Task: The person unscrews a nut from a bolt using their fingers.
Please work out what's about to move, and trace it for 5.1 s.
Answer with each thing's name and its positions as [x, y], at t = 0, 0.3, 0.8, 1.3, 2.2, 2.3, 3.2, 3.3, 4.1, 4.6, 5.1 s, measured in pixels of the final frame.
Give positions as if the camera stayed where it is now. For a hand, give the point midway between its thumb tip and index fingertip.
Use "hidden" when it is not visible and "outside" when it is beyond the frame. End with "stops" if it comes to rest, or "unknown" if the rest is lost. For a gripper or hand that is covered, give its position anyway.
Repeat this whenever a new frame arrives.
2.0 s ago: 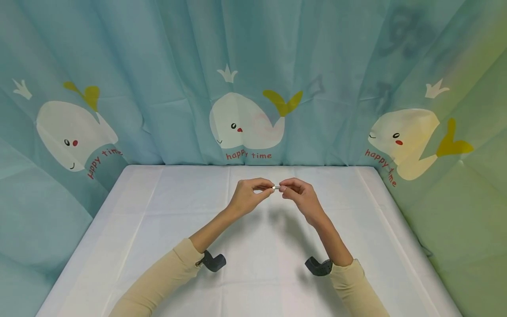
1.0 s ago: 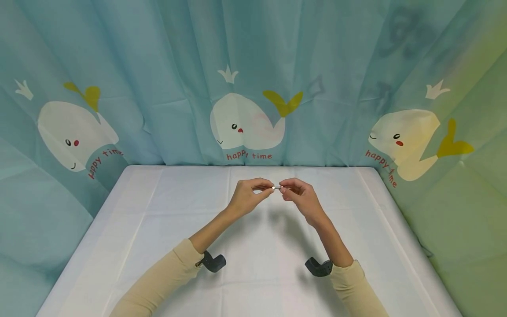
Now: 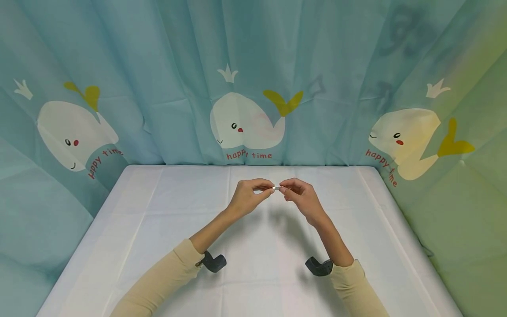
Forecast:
silver metal bolt: [276, 188] [277, 188] [278, 188] [278, 188] [278, 188] [278, 188] [272, 193] [270, 196] [266, 209] [265, 213] [265, 215]
small silver nut: [281, 188] [282, 188] [282, 188] [283, 188] [282, 188] [282, 188] [285, 193] [285, 197] [284, 209] [284, 212] [284, 215]
left hand: [274, 190] [274, 190] [275, 190] [275, 190] [275, 189] [275, 190] [269, 196] [268, 197] [263, 211] [262, 214] [263, 216]
right hand: [280, 188] [280, 189] [281, 186] [281, 189] [282, 186] [282, 187] [284, 195] [284, 198] [283, 212] [283, 216] [284, 217]

